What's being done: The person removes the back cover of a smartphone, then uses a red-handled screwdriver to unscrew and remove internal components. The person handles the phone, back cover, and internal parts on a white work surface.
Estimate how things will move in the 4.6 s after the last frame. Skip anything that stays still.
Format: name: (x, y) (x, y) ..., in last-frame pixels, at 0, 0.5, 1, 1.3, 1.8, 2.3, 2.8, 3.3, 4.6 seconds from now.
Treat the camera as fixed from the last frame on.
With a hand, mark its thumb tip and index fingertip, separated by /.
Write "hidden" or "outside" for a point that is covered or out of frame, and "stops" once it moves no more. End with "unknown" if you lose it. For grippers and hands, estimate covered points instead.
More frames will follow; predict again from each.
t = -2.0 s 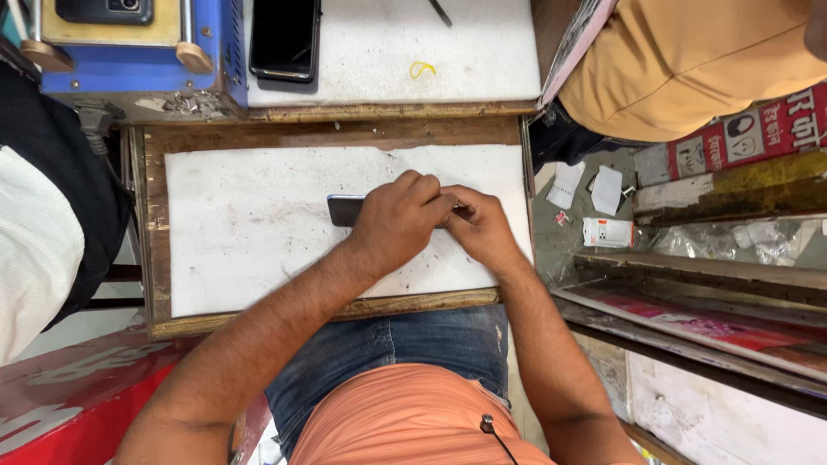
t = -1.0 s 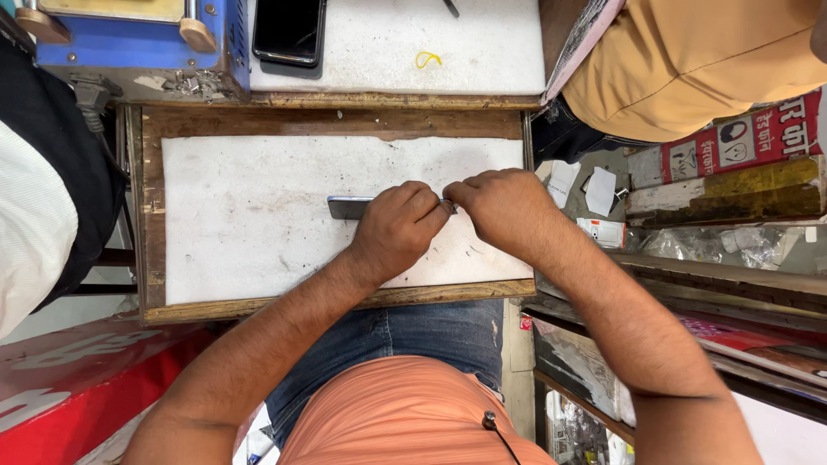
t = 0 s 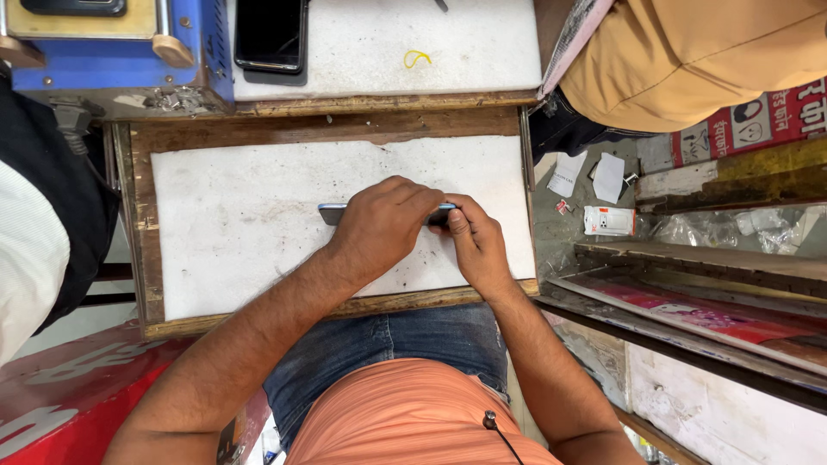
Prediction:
smartphone with black screen: (385, 213) (384, 213) (385, 208) (391, 206) (445, 197) (440, 200) (478, 214) (487, 217) (384, 194)
small metal razor blade: hidden hidden hidden hidden (420, 187) (419, 189) hidden hidden (299, 194)
left hand: (431, 207)/(437, 196) (429, 211)/(437, 199) (441, 220)/(443, 207) (450, 219)/(449, 203) (422, 197)/(424, 191) (425, 196)/(423, 187) (451, 208)/(453, 200) (460, 215)/(456, 203) (395, 164)/(371, 141)
right hand: (451, 212)/(437, 200) (451, 212)/(437, 199) (452, 209)/(441, 200) (456, 200)/(446, 189) (438, 192)/(442, 171) (460, 178)/(441, 171) (494, 202)/(484, 192) (509, 210)/(498, 198) (422, 224)/(412, 194)

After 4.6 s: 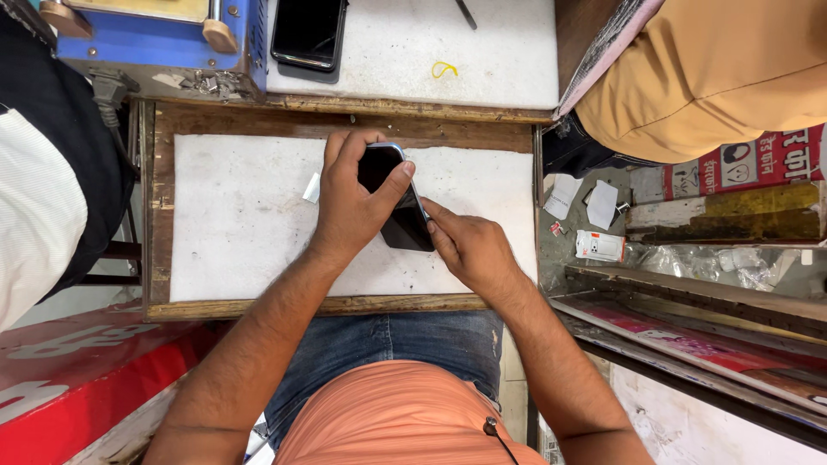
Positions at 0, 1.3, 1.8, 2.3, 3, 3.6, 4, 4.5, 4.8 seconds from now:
smartphone with black screen: (395, 196) (444, 198) (447, 202) (450, 201) (450, 202) (446, 213) (438, 217) (435, 223) (428, 230)
left hand: (410, 167)/(388, 144) (468, 209)/(449, 168) (460, 216)/(457, 170) (460, 215)/(457, 169) (458, 222)/(455, 168) (450, 241)/(436, 192) (435, 245)/(442, 197) (420, 229)/(463, 214) (406, 239)/(418, 186)
right hand: (428, 229)/(422, 199) (469, 234)/(467, 220) (468, 225)/(466, 183) (471, 222)/(468, 184) (477, 214)/(471, 191) (488, 217)/(479, 205) (490, 226)/(472, 200) (488, 244)/(469, 216) (490, 247)/(473, 217)

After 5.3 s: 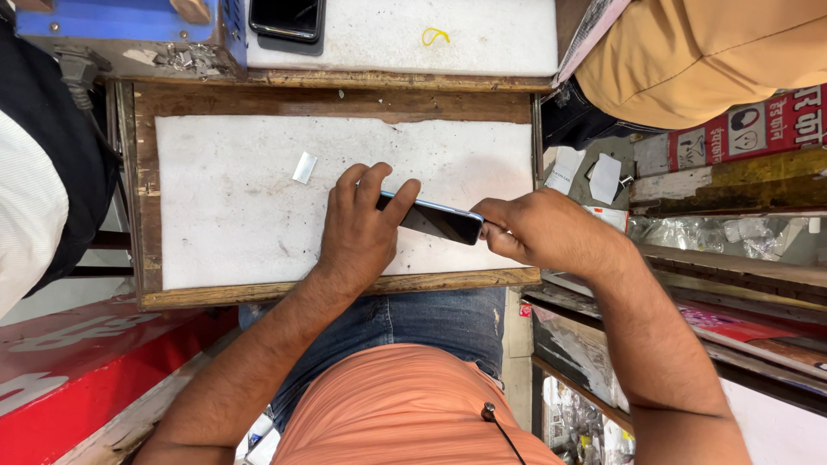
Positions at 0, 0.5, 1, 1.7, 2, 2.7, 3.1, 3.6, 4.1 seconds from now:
smartphone with black screen: (426, 217) (424, 199) (415, 166) (407, 170) (400, 171) (414, 184) (419, 199) (417, 200) (426, 195)
left hand: (380, 210)/(413, 185) (384, 192)/(416, 162) (370, 147)/(374, 114) (357, 143)/(372, 123) (341, 149)/(360, 136) (368, 159)/(390, 134) (371, 178)/(396, 158) (362, 183)/(383, 170) (379, 185)/(383, 174)
right hand: (489, 235)/(480, 222) (451, 217)/(432, 180) (436, 183)/(421, 155) (428, 194)/(420, 168) (420, 196)/(414, 165) (427, 190)/(422, 159) (415, 198)/(423, 177) (409, 199)/(419, 176) (417, 194)/(426, 173)

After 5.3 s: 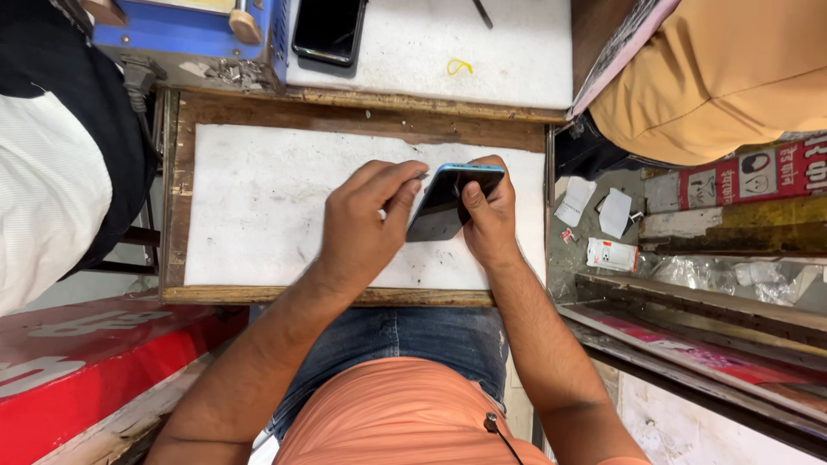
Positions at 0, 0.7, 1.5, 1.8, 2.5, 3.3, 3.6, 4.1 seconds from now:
smartphone with black screen: (451, 200) (453, 195) (445, 199) (443, 200) (432, 197) stops
left hand: (416, 186)/(418, 169) (421, 174)/(425, 146) (417, 164)/(420, 152) (412, 168)/(431, 150) (411, 150)/(418, 142) (426, 164)/(430, 154) (422, 167)/(429, 154) (422, 169)/(427, 164)
right hand: (473, 183)/(467, 175) (458, 186)/(464, 175) (452, 191)/(458, 178) (448, 191)/(453, 177) (435, 193)/(436, 167) (421, 197)/(420, 179) (421, 197)/(422, 176) (418, 198)/(420, 171)

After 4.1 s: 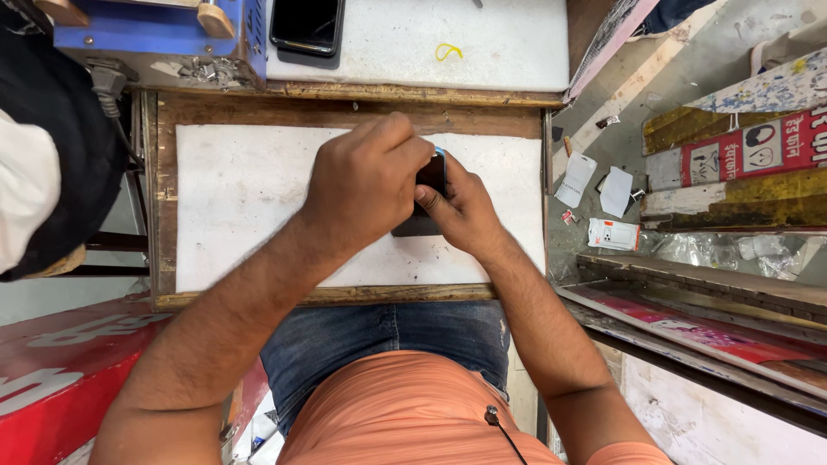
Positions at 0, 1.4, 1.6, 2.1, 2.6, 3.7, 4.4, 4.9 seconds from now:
smartphone with black screen: (424, 192) (444, 222) (432, 202) (416, 184) (413, 180) (432, 176) (440, 199) (434, 204)
blue phone back cover: hidden hidden hidden (431, 180) (432, 181) (447, 184) hidden hidden
left hand: (414, 162)/(419, 157) (411, 255)/(428, 184) (421, 260)/(407, 180) (419, 220)/(400, 172) (412, 213)/(399, 171) (429, 228)/(416, 166) (413, 146)/(412, 163) (389, 157)/(394, 170)
right hand: (412, 190)/(414, 162) (416, 214)/(402, 201) (457, 138)/(426, 124) (448, 150)/(434, 120) (451, 145)/(434, 118) (469, 139)/(444, 111) (471, 134)/(428, 122) (464, 138)/(420, 128)

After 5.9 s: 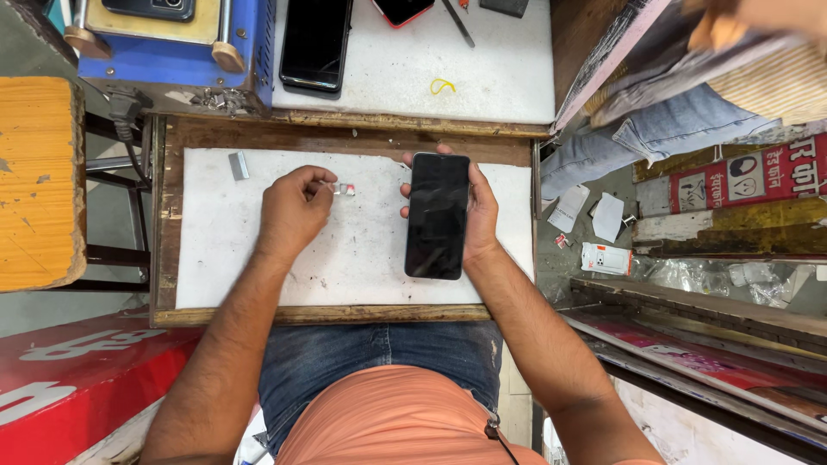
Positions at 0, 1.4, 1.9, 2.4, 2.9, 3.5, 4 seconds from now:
smartphone with black screen: (437, 216) (374, 202) (425, 216) (491, 216) (484, 213) (439, 241) (440, 226)
blue phone back cover: hidden (423, 218) (419, 235) (421, 226) (421, 226) (336, 228) (321, 218)
left hand: (335, 186)/(339, 176) (361, 212)/(366, 184) (401, 226)/(406, 200) (349, 200)/(345, 192) (411, 253)/(404, 241) (359, 223)/(356, 217) (347, 232)/(354, 200)
right hand: (472, 158)/(436, 146) (467, 159)/(445, 150) (439, 203)/(438, 175) (506, 193)/(521, 162) (497, 193)/(514, 161) (449, 215)/(453, 184) (448, 202)/(457, 159)

